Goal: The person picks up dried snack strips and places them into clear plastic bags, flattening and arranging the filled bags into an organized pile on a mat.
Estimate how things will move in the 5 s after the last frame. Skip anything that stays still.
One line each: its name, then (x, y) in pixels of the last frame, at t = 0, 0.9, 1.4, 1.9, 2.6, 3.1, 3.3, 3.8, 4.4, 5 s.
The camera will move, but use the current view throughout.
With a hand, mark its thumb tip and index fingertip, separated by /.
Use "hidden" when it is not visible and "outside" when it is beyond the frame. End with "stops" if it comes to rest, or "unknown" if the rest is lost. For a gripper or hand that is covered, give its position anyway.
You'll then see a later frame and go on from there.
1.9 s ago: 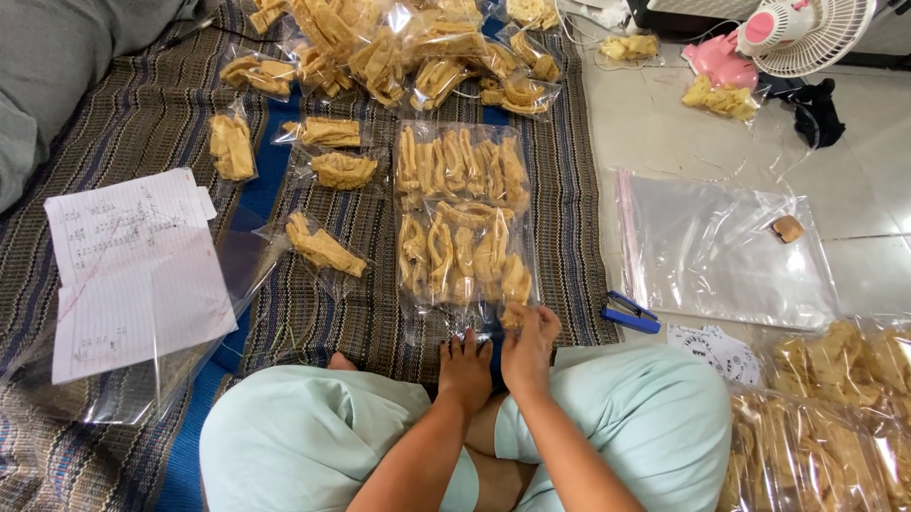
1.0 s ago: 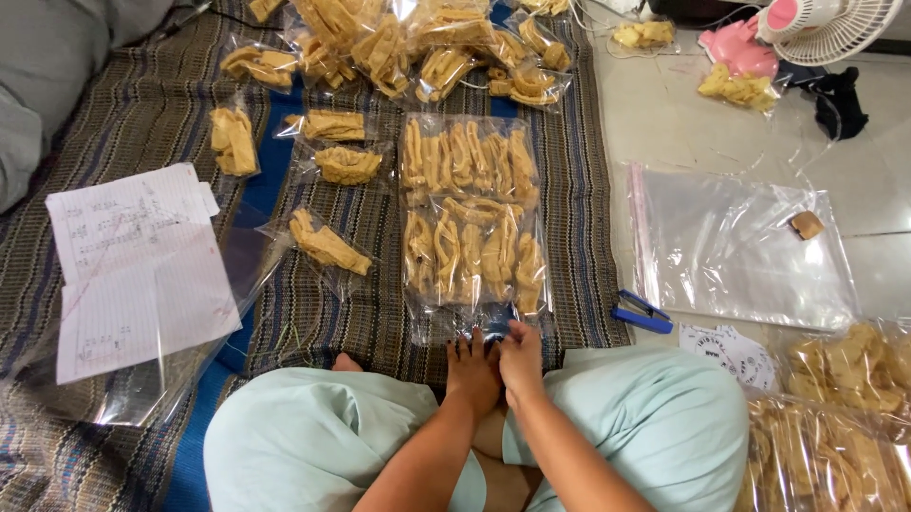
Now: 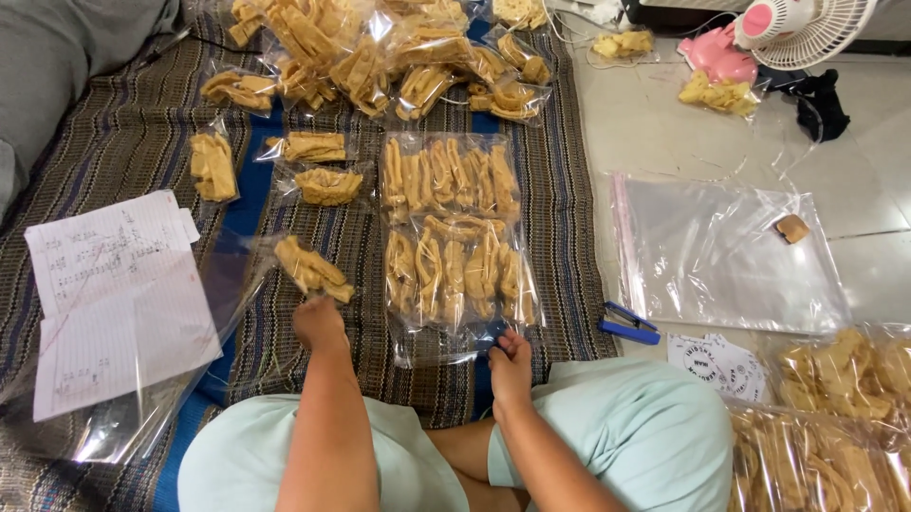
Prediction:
small packet of snack strips: (312, 270) (556, 410) (517, 375) (528, 365) (533, 388) (498, 356) (479, 347) (490, 358) (492, 315) (499, 303)
left hand: (330, 305)/(330, 313) (465, 356)/(484, 345) (479, 345)/(486, 307) (489, 358)/(495, 318) (483, 344)/(497, 347) (466, 332)/(459, 313) (490, 338)/(469, 310) (482, 336)/(465, 316) (489, 309)/(481, 307) (500, 309)/(479, 298)
right hand: (495, 351)/(508, 333) (591, 415)/(569, 382) (538, 364)/(529, 353) (549, 365)/(543, 354) (548, 406)/(551, 369) (505, 394)/(511, 358) (479, 400)/(486, 353) (509, 329)/(503, 319) (482, 362)/(509, 326) (482, 368)/(496, 349)

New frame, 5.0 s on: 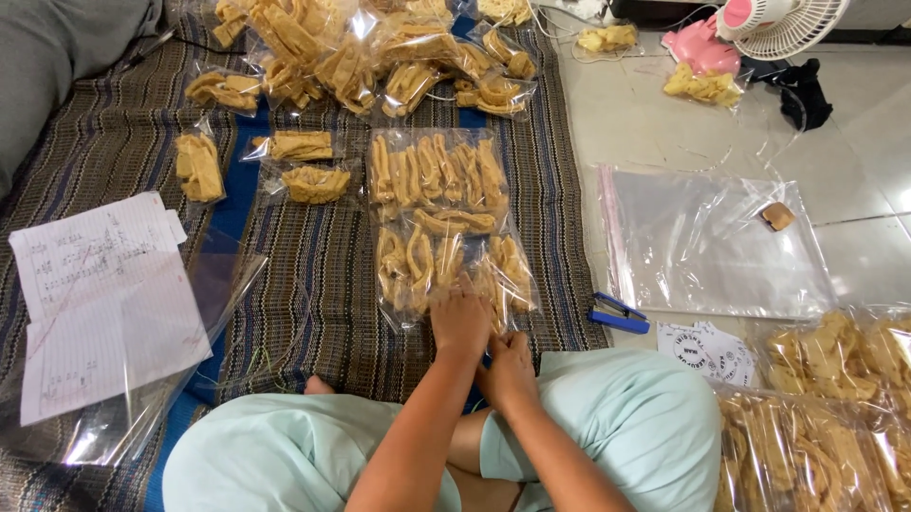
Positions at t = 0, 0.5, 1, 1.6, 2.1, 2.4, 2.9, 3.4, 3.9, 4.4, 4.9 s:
small packet of snack strips: (485, 296) (471, 293) (459, 272) (458, 271) (461, 269) stops
left hand: (487, 302)/(466, 292) (442, 312)/(445, 286) (441, 308)/(443, 304) (457, 309)/(464, 307) (453, 308)/(455, 294) (461, 306)/(452, 283) (476, 323)/(474, 296) (477, 318)/(471, 297) (479, 390)/(468, 359) (490, 382)/(460, 350) (486, 381)/(453, 350)
right hand: (471, 361)/(485, 341) (480, 342)/(476, 309) (462, 319)/(453, 298) (461, 314)/(455, 289) (466, 327)/(464, 293) (469, 346)/(471, 301) (490, 330)/(495, 317) (491, 315)/(499, 292) (491, 370)/(472, 363) (486, 332)/(445, 321) (468, 332)/(420, 320)

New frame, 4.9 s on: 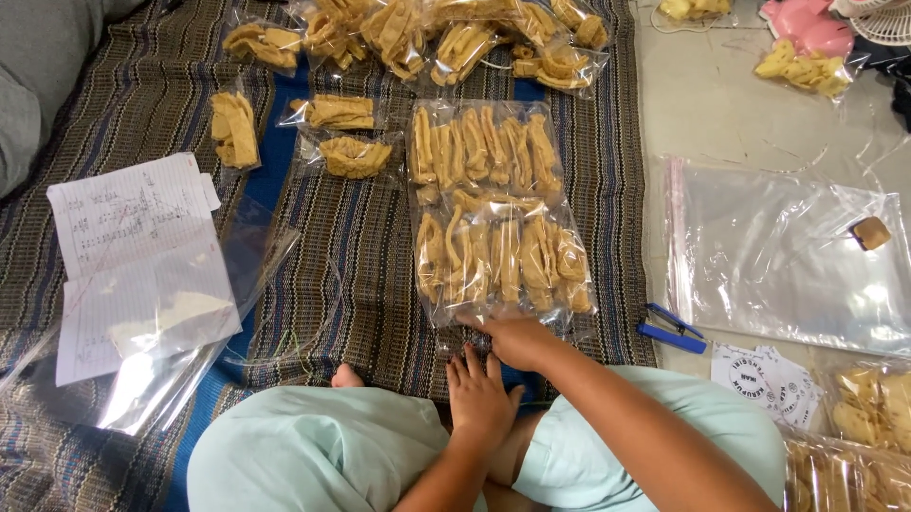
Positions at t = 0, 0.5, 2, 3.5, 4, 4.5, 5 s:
left hand: (521, 388)/(487, 349) (499, 387)/(472, 351) (557, 379)/(551, 345) (535, 397)/(506, 351) (537, 396)/(504, 358) (494, 419)/(477, 383) (506, 400)/(486, 354)
right hand: (509, 339)/(458, 319) (480, 351)/(437, 318) (550, 332)/(551, 320) (499, 337)/(467, 318) (454, 328)/(463, 342) (534, 361)/(508, 343) (415, 222)/(432, 172)

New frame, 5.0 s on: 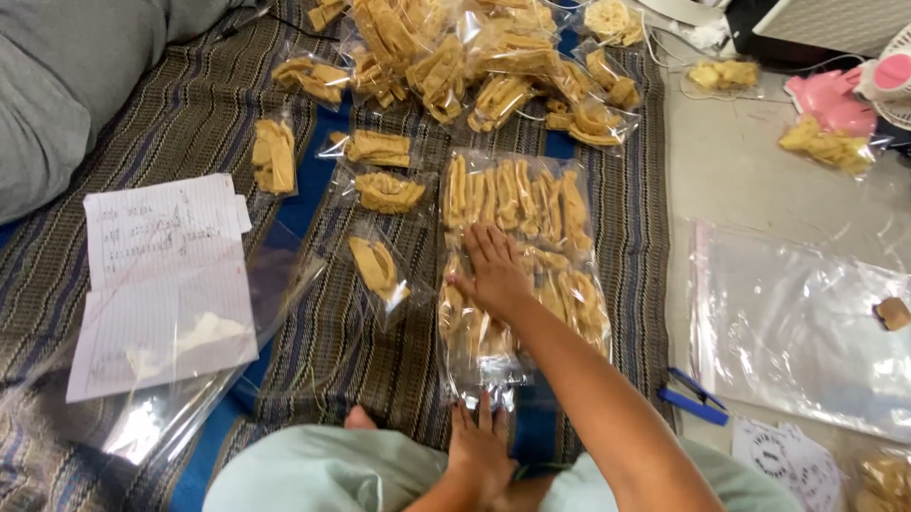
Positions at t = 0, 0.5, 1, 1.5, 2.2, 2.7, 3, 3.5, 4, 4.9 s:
large clear bag of snack packets: (522, 273) (523, 269) (528, 297) (531, 299) (525, 289) (526, 297) (527, 304) (526, 281) (531, 275) (528, 281)
left hand: (522, 461)/(503, 408) (528, 460)/(517, 411) (528, 481)/(521, 433) (532, 492)/(528, 423) (526, 465)/(526, 436) (524, 470)/(523, 431) (516, 476)/(496, 425) (504, 455)/(490, 409) (513, 478)/(484, 407) (510, 456)/(491, 407)
right hand: (448, 270)/(468, 221) (460, 248)/(483, 210) (635, 198)/(600, 165) (616, 221)/(609, 223) (442, 174)/(459, 186) (483, 263)/(480, 284) (537, 475)/(501, 448) (514, 422)/(479, 395) (498, 392)/(465, 375) (537, 416)/(511, 387)

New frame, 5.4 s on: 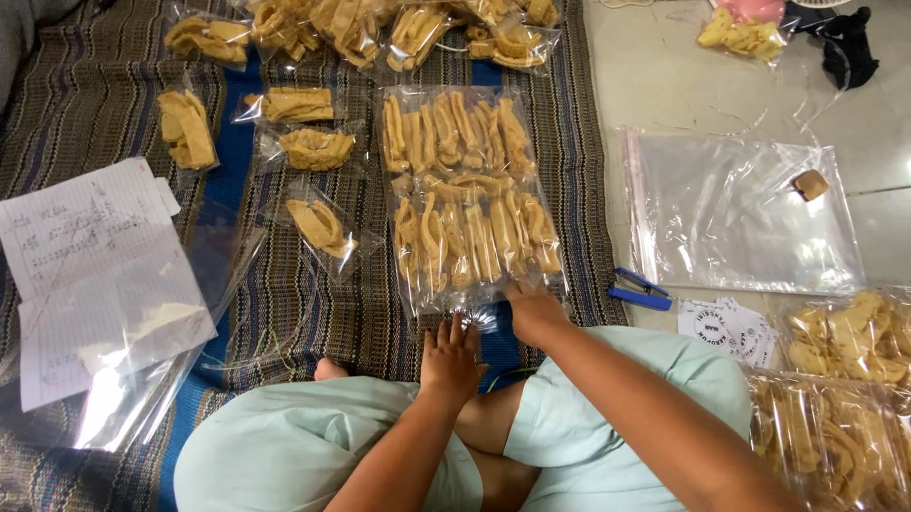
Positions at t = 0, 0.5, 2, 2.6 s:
large clear bag of snack packets: (468, 203) (468, 202) (476, 226) (476, 226)
small packet of curled snack strips: hidden hidden outside (36, 277)
empty clear plastic bag: (125, 341) (125, 341) (125, 341) (78, 253)
left hand: (489, 369)/(472, 326) (491, 373)/(472, 328) (121, 505)/(73, 457) (79, 282)/(9, 245)
right hand: (519, 314)/(504, 291) (503, 327)/(493, 317) (618, 361)/(599, 334) (608, 363)/(589, 339)

